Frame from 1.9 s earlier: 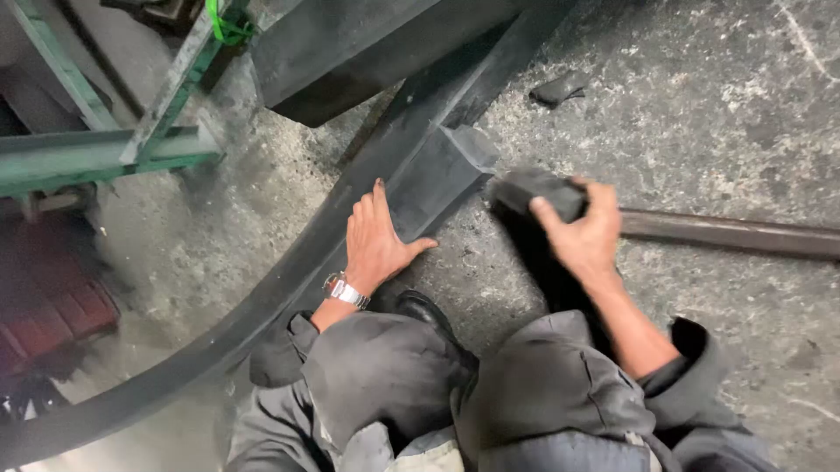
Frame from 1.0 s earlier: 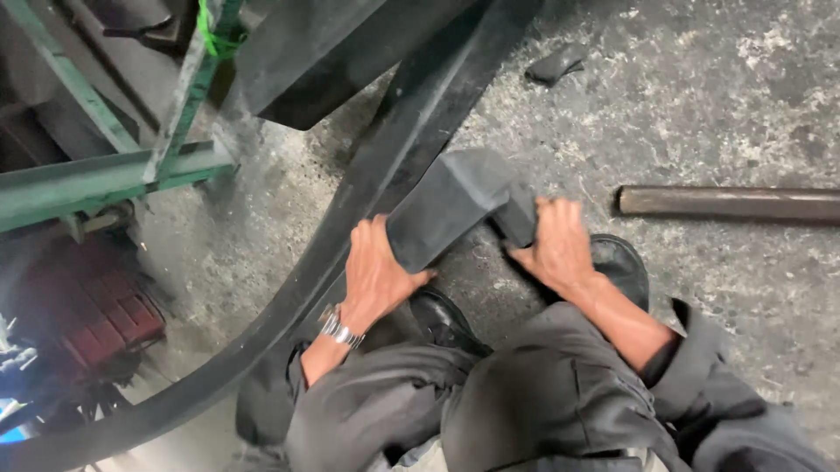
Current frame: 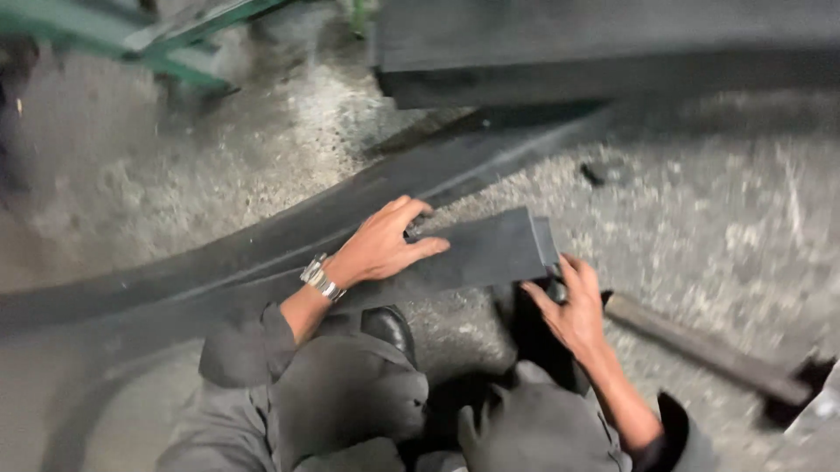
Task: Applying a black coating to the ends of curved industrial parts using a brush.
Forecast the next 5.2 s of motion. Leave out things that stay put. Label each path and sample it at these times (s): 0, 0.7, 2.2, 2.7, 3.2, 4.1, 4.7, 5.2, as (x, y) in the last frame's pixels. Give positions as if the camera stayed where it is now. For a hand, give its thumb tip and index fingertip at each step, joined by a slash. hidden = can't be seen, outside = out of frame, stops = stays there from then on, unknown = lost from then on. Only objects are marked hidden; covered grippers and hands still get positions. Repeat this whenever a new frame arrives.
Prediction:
small black block: (406, 275) (288, 278) stops
left hand: (441, 247)/(427, 213) (342, 207)/(327, 202) (282, 247)/(271, 248) (252, 279)/(220, 270) (327, 302)/(306, 244) (359, 306)/(350, 252) (354, 303)/(347, 249) (349, 303)/(339, 249)
right hand: (528, 288)/(557, 259) (543, 313)/(564, 271) outside unknown

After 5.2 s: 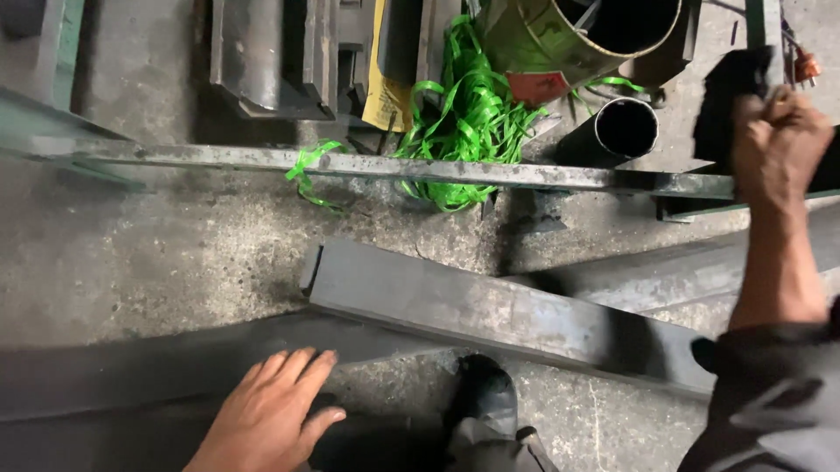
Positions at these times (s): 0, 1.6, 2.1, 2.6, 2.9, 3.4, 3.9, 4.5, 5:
wooden-handled paintbrush: (774, 102) (629, 101) (561, 125) (457, 161) (365, 193) (260, 262) (363, 169) (278, 289) (298, 250)
round black plastic-wrapped lid: (735, 98) (457, 205) stops
left hand: (338, 416)/(329, 351) (236, 363)/(200, 349) (209, 352)/(175, 340) (215, 340)/(191, 343) (235, 337)/(202, 336) (253, 337)/(222, 333) (260, 333)/(231, 329) stops
right hand: (759, 122)/(757, 139) (623, 107)/(626, 106) unknown

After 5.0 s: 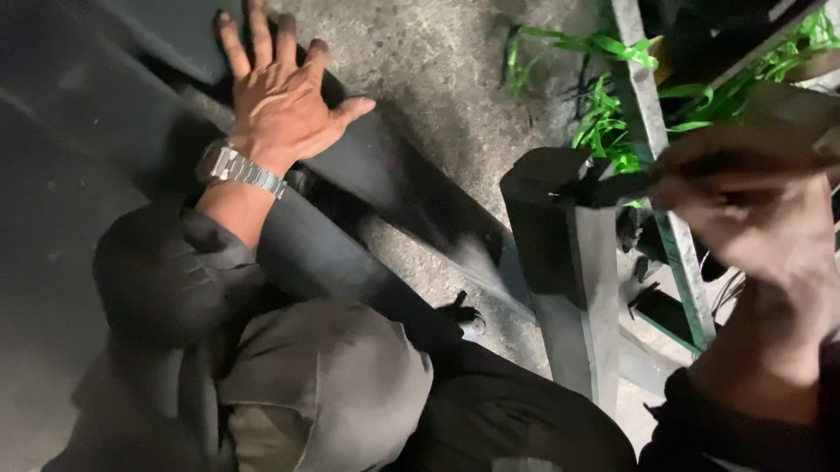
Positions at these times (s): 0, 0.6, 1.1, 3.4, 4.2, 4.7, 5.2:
wooden-handled paintbrush: (682, 181) (730, 131) (704, 92) (448, 89) (386, 129) (513, 181) (569, 185)
left hand: (369, 101)/(317, 42) (372, 87)/(325, 28) (368, 87)/(323, 24) (342, 79)/(299, 26) (341, 84)/(300, 46) unknown
right hand: (664, 180)/(668, 161) (715, 120)/(714, 113) (721, 85)/(713, 56) (448, 122)/(455, 104) (396, 151)/(398, 133) (490, 191)/(477, 178) (552, 197)/(532, 185)

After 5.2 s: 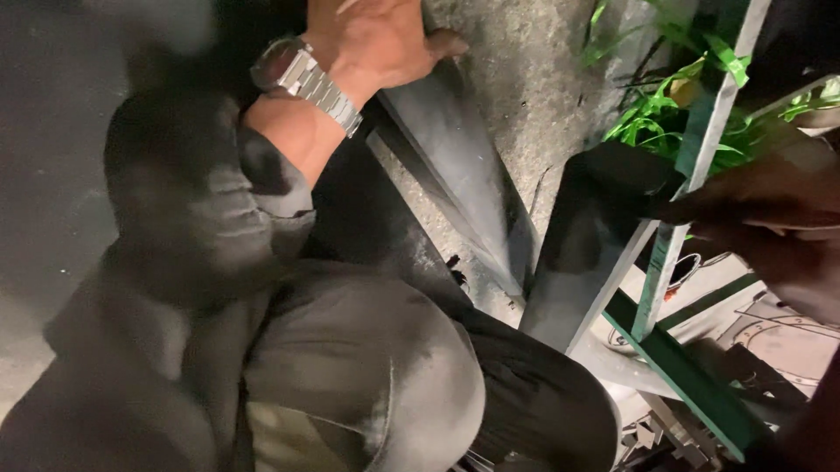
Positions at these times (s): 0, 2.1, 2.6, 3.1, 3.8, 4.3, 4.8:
wooden-handled paintbrush: (715, 210) (632, 62) (628, 53) (618, 61) (769, 151) outside (772, 332)
right hand: (689, 219)/(664, 200) (611, 82)/(627, 77) (601, 75)/(624, 70) (597, 79)/(620, 75) (749, 138)/(777, 119) outside (763, 325)/(772, 324)

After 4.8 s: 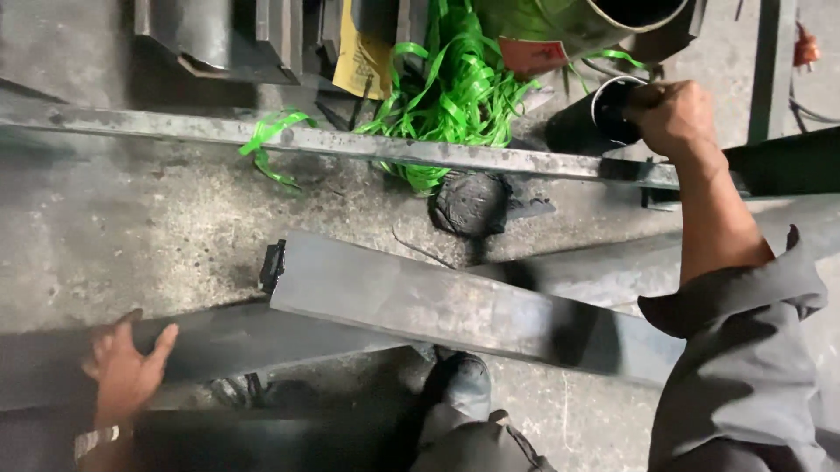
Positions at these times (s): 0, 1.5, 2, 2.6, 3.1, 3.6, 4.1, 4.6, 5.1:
wooden-handled paintbrush: (643, 100) (419, 179) (236, 204) (254, 196) (234, 202) (284, 189) (257, 214) (238, 227) (224, 201)
left hand: (173, 333)/(131, 316) (119, 410)/(59, 424) (109, 427)/(56, 440) (97, 439)/(40, 454) (92, 443)/(34, 455) (98, 439)/(44, 450) (102, 435)/(47, 444) (114, 424)/(72, 434) (108, 416)/(64, 426)
right hand: (628, 107)/(637, 94) (382, 125)/(375, 116) (218, 209)/(227, 186) (228, 197)/(234, 176) (229, 204)/(231, 182) (290, 186)/(284, 191) (273, 217)/(256, 219) (233, 215)/(231, 219) (231, 200)/(217, 199)

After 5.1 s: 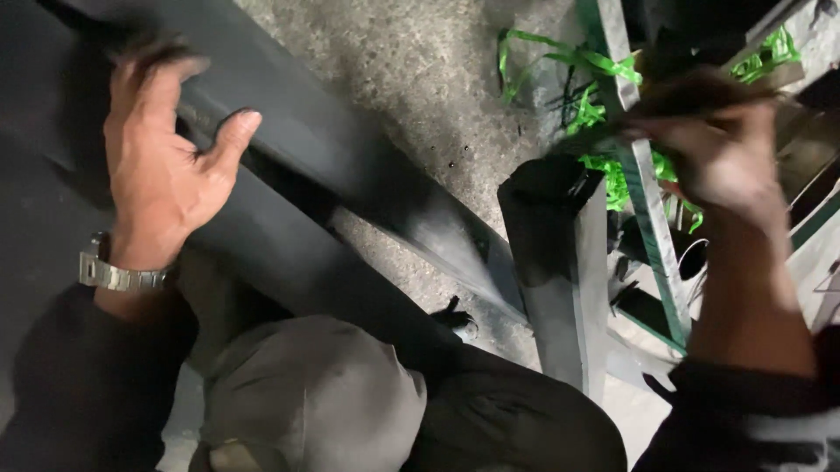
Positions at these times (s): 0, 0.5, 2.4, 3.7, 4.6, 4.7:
wooden-handled paintbrush: (650, 122) (677, 107) (500, 204) (562, 211) (628, 207) (612, 212)
left hand: (251, 124)/(203, 76) (253, 109)/(206, 60) (265, 131)/(209, 104) (252, 122)/(200, 97) (254, 105)/(216, 61) (255, 100)/(219, 54)
right hand: (658, 129)/(651, 114) (685, 93)/(681, 78) (497, 202)/(494, 191) (539, 215)/(543, 202) (637, 208)/(626, 191) (608, 227)/(600, 208)

